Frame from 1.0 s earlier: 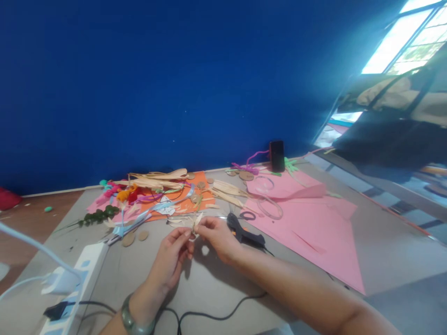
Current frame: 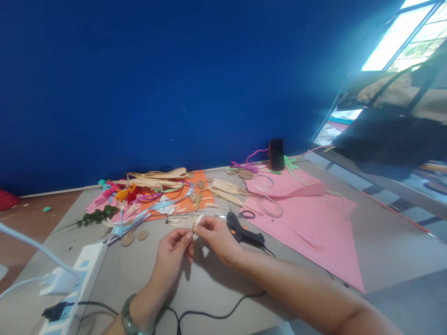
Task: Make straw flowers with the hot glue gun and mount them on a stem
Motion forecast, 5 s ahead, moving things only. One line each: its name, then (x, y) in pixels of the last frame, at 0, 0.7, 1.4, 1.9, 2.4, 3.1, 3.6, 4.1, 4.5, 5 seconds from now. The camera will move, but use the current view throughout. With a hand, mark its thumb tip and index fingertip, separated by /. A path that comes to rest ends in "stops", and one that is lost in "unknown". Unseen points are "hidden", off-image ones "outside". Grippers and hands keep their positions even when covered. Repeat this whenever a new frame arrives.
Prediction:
small straw flower: (195, 226) (194, 226) (193, 226) (194, 226) (194, 226) (192, 225) (186, 221) (187, 221) (186, 222) (190, 223)
left hand: (191, 232)/(193, 236) (190, 232)/(192, 237) (189, 230)/(190, 236) (190, 233)/(192, 236) (190, 232)/(192, 235) (188, 232)/(190, 232) (184, 229)/(184, 229) (185, 230)/(186, 231) (184, 229)/(185, 231) (187, 232)/(189, 234)
right hand: (193, 227)/(198, 232) (193, 228)/(197, 232) (192, 226)/(196, 231) (192, 224)/(197, 231) (193, 224)/(197, 231) (193, 226)/(196, 231) (206, 221)/(206, 229) (201, 219)/(205, 228) (191, 226)/(196, 232) (191, 230)/(193, 231)

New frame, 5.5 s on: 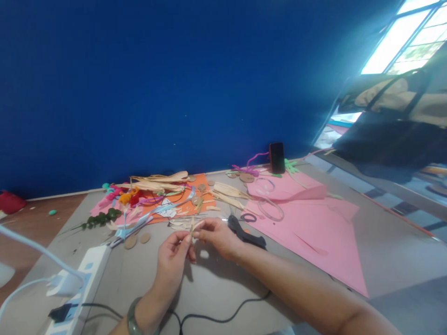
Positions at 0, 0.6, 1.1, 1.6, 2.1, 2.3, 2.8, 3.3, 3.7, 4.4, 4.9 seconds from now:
small straw flower: (193, 227) (191, 228) (190, 226) (192, 227) (194, 226) (196, 225) (201, 217) (201, 220) (197, 223) (191, 230) (190, 228)
left hand: (190, 235)/(192, 237) (190, 237)/(190, 238) (187, 235)/(187, 233) (190, 236)/(189, 232) (191, 237)/(189, 235) (193, 236)/(189, 233) (178, 240)/(179, 245) (173, 235)/(180, 243) (182, 229)/(185, 231) (189, 237)/(188, 237) (188, 235)/(185, 233)
right hand: (192, 234)/(195, 234) (191, 233)/(194, 233) (192, 232)/(192, 229) (192, 233)/(196, 231) (191, 232)/(197, 235) (192, 231)/(199, 234) (198, 222)/(202, 226) (195, 227)/(203, 230) (194, 231)/(198, 233) (191, 238)/(193, 240) (190, 239)/(191, 239)

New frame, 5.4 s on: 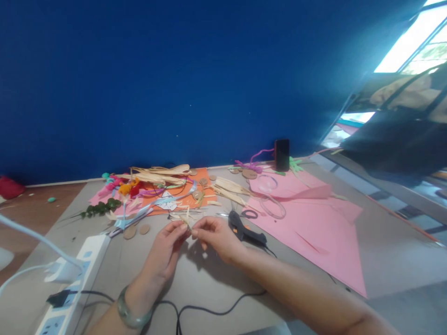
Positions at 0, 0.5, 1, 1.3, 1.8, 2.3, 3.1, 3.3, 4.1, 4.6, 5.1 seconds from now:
small straw flower: (186, 221) (187, 221) (187, 221) (188, 221) (187, 221) (187, 222) (186, 222) (186, 221) (183, 216) (185, 215) (189, 211)
left hand: (187, 225)/(185, 225) (187, 227)/(187, 227) (188, 226)/(190, 229) (189, 228)/(190, 226) (189, 229)/(190, 228) (191, 230)/(190, 231) (190, 228)/(193, 228) (190, 228)/(193, 227) (186, 224)/(186, 224) (185, 225)/(185, 220) (173, 229)/(175, 235)

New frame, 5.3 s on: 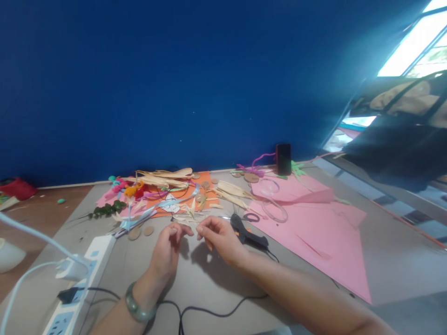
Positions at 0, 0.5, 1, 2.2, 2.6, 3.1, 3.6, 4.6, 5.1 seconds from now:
small straw flower: (192, 213) (196, 216) (189, 220) (184, 222) (183, 222) (185, 222) (185, 222) (184, 221) (188, 220)
left hand: (177, 229)/(178, 239) (186, 223)/(190, 229) (194, 232)/(193, 230) (191, 229)/(188, 233) (193, 232)/(190, 238) (192, 231)/(189, 236) (194, 232)/(191, 237) (190, 228)/(190, 231) (193, 231)/(190, 233)
right hand: (197, 226)/(200, 232) (198, 224)/(201, 229) (195, 230)/(198, 235) (195, 235)/(198, 233) (195, 231)/(199, 234) (199, 232)/(199, 237) (202, 229)/(201, 235) (203, 222)/(206, 227) (194, 236)/(197, 241)

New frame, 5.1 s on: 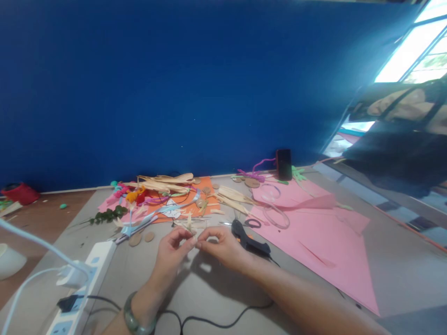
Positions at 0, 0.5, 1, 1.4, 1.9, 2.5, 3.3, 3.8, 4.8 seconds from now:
small straw flower: (189, 226) (187, 225) (186, 227) (176, 219) (156, 210) (165, 212) (168, 211) (177, 215) (184, 222)
straw petal piece: hidden hidden hidden hidden hidden hidden (194, 204) (201, 212) (192, 220)
left hand: (194, 237)/(191, 239) (191, 235)/(190, 234) (190, 236)/(187, 239) (181, 228)/(179, 230) (162, 215)/(159, 215) (169, 217)/(165, 221) (172, 218)/(170, 221) (180, 222)/(179, 224) (186, 228)/(185, 227)
right hand: (195, 243)/(198, 247) (192, 249)/(196, 252) (192, 252)/(196, 254) (206, 252)/(202, 244) (208, 227)/(202, 227) (202, 226)/(202, 226) (194, 213)/(193, 214) (203, 215)/(196, 214) (190, 225)/(190, 223)

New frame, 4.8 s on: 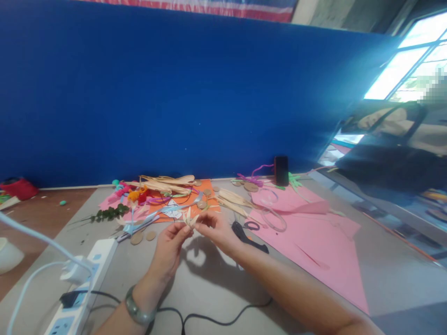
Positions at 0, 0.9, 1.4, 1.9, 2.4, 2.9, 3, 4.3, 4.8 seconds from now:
left hand: (190, 226)/(189, 227) (193, 230)/(191, 229) (193, 230)/(188, 229) (192, 231)/(188, 227) (193, 230)/(192, 232) (193, 230)/(193, 235) (193, 230)/(193, 235) (194, 230)/(189, 229) (192, 231)/(191, 229)

